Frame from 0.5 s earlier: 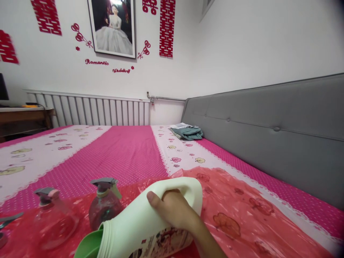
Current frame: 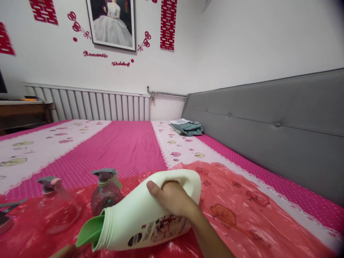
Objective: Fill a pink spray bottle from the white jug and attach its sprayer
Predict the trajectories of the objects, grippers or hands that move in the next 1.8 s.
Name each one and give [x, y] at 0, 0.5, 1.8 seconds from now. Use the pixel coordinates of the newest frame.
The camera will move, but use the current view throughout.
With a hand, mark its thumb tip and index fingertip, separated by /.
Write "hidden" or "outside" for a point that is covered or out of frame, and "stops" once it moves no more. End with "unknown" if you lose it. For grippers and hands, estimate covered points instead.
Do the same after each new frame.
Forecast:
white jug with green spout: [148, 211] [155, 212] [170, 216]
right hand: [144, 180]/[149, 193] [146, 181]/[150, 195] [153, 188]/[158, 197]

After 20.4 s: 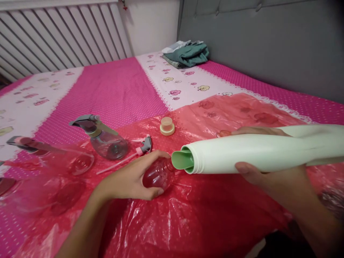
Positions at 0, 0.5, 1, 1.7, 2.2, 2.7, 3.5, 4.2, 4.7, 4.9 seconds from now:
white jug with green spout: [261, 151] [263, 150] [268, 154] [273, 158] [274, 159] stops
left hand: [162, 190]/[171, 161] [161, 189]/[170, 160] [161, 192]/[169, 169] stops
right hand: [230, 159]/[235, 136] [233, 155]/[237, 135] [232, 163]/[235, 137] [236, 171]/[242, 138] [238, 171]/[245, 136] [240, 174]/[248, 136] [241, 170]/[247, 137] [243, 170]/[249, 137] [243, 172]/[249, 135] [242, 169]/[249, 137]

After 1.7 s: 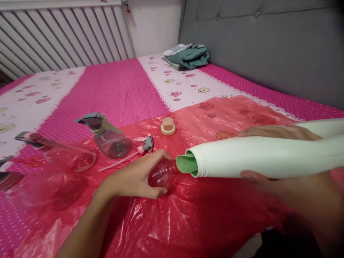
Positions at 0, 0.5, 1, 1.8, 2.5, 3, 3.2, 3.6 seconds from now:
right hand: [234, 168]/[240, 137] [236, 168]/[243, 136] [238, 171]/[246, 136] stops

